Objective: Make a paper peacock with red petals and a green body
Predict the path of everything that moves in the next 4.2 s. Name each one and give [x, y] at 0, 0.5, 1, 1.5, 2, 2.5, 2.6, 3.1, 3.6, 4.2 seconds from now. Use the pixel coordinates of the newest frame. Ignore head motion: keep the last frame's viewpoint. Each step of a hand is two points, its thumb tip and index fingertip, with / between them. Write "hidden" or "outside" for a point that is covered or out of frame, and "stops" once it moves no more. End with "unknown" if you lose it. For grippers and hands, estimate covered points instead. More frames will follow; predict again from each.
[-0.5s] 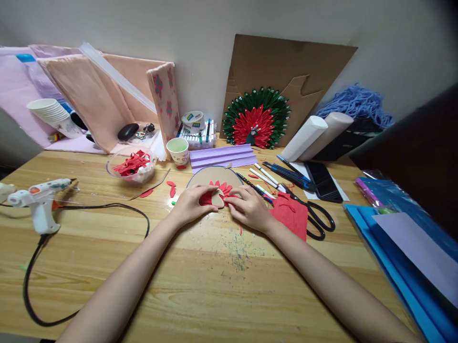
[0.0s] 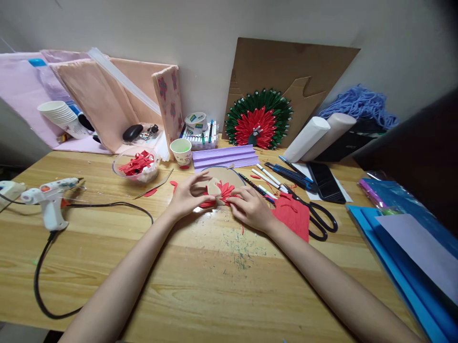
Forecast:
white hot glue gun: [52, 197] [52, 197] [52, 197] [48, 201] [104, 197] [193, 206] [194, 206] [198, 209] [198, 208] [201, 206]
small cardboard peacock body cutout: [213, 188] [167, 189] stops
left hand: [215, 196]/[209, 171] [174, 193]/[168, 179] [95, 211]/[94, 207] [65, 211]/[63, 216] [117, 220]/[124, 207] [202, 225]/[203, 220] [203, 226]/[203, 221] [210, 229]/[207, 228] [211, 227]/[208, 228] [214, 224]/[209, 226]

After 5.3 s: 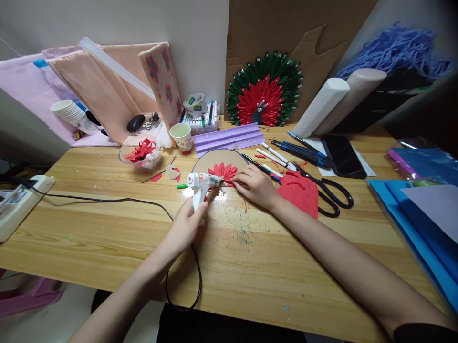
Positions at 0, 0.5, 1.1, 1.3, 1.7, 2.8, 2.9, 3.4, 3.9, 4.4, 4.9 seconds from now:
white hot glue gun: [201, 184] [201, 183] [196, 181] [189, 180] [172, 177] [87, 180] [81, 181] stops
left hand: [211, 203]/[209, 202] [211, 201]/[208, 201] [205, 200]/[205, 204] [199, 197]/[201, 201] [185, 193]/[187, 195] unknown
right hand: [235, 182]/[231, 183] [235, 182]/[231, 183] [235, 182]/[231, 182] [235, 182]/[231, 182] [234, 183]/[231, 183] [233, 185]/[228, 179] [232, 185]/[225, 181] [230, 187]/[223, 183] [230, 187]/[222, 182] [230, 186]/[223, 182] [235, 185]/[227, 183]

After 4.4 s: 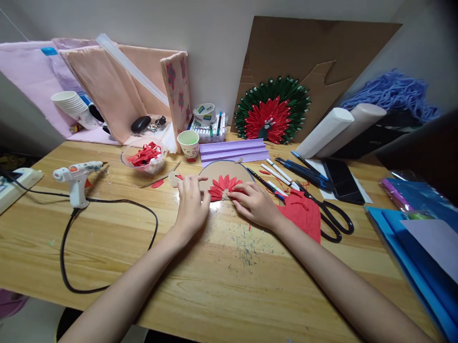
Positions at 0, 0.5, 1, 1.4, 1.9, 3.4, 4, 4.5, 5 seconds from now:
small cardboard peacock body cutout: [173, 179] [173, 179] [174, 179] [174, 179] [227, 197] [228, 193] [232, 187] [166, 208] [163, 207]
left hand: [204, 190]/[207, 181] [204, 190]/[207, 185] [184, 181]/[180, 176] [183, 182]/[176, 173] [232, 184]/[230, 188] [206, 169]/[210, 173] [193, 182]/[198, 187] [174, 195]/[173, 199] [195, 190]/[201, 186]
right hand: [236, 201]/[229, 195] [241, 200]/[234, 197] [241, 199]/[235, 193] [244, 198]/[237, 191] [248, 193]/[242, 188] [233, 205]/[228, 201] [240, 197]/[233, 195] [246, 187]/[246, 176] unknown

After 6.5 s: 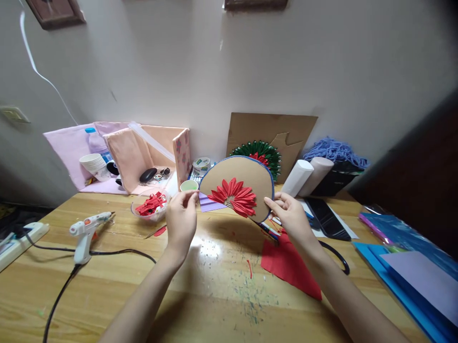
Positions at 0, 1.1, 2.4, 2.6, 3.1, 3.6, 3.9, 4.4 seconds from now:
cardboard semicircle with red petals: [237, 188] [225, 202] [236, 188] [239, 184] [236, 191] [247, 185] [250, 184] [242, 188]
left hand: [203, 197]/[205, 195] [192, 186]/[185, 194] [226, 204]/[216, 205] [226, 209]/[214, 204] [206, 198]/[201, 201] [171, 179]/[166, 175] [139, 171]/[138, 170] [228, 219]/[221, 205]
right hand: [263, 197]/[268, 202] [250, 207]/[258, 212] [266, 201]/[268, 202] [270, 199]/[272, 199] [267, 202]/[270, 202] [275, 195]/[279, 196] [276, 194]/[281, 194] [272, 198]/[275, 198]

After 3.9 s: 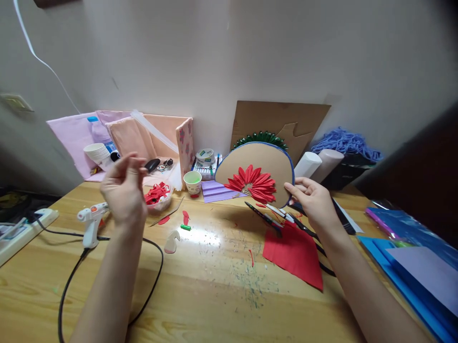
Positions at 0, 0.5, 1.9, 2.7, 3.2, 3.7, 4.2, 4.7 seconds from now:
cardboard semicircle with red petals: [255, 175] [247, 178] [239, 185] [225, 233] stops
left hand: [142, 159]/[141, 157] [232, 209]/[225, 195] [150, 161]/[146, 164] [235, 204]/[230, 195] [239, 221]/[241, 205] unknown
right hand: [282, 185]/[287, 186] [278, 189]/[281, 189] [264, 193]/[268, 196] [240, 210]/[238, 204] [244, 201]/[240, 207] [209, 187]/[208, 193] [154, 187]/[154, 189] [176, 195]/[166, 182]

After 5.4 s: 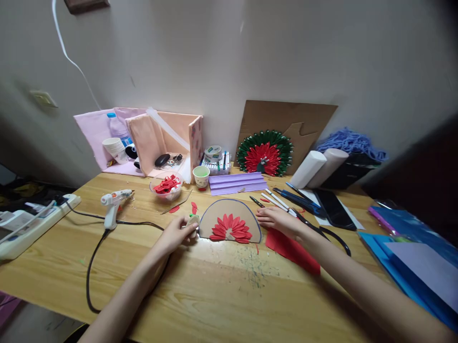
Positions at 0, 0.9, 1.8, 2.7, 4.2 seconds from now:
small cardboard peacock body cutout: [192, 222] [231, 230] [233, 239] [229, 238] [234, 239]
blue and black pen: [258, 202] hidden [273, 200] [262, 230] [300, 201]
left hand: [201, 223]/[192, 229] [237, 242]/[232, 224] [239, 251]/[238, 226] [236, 248]/[231, 214] [206, 206]/[203, 211]
right hand: [257, 211]/[257, 213] [262, 204]/[264, 204] [271, 214]/[264, 211] [250, 226]/[244, 231] [298, 210]/[284, 204]

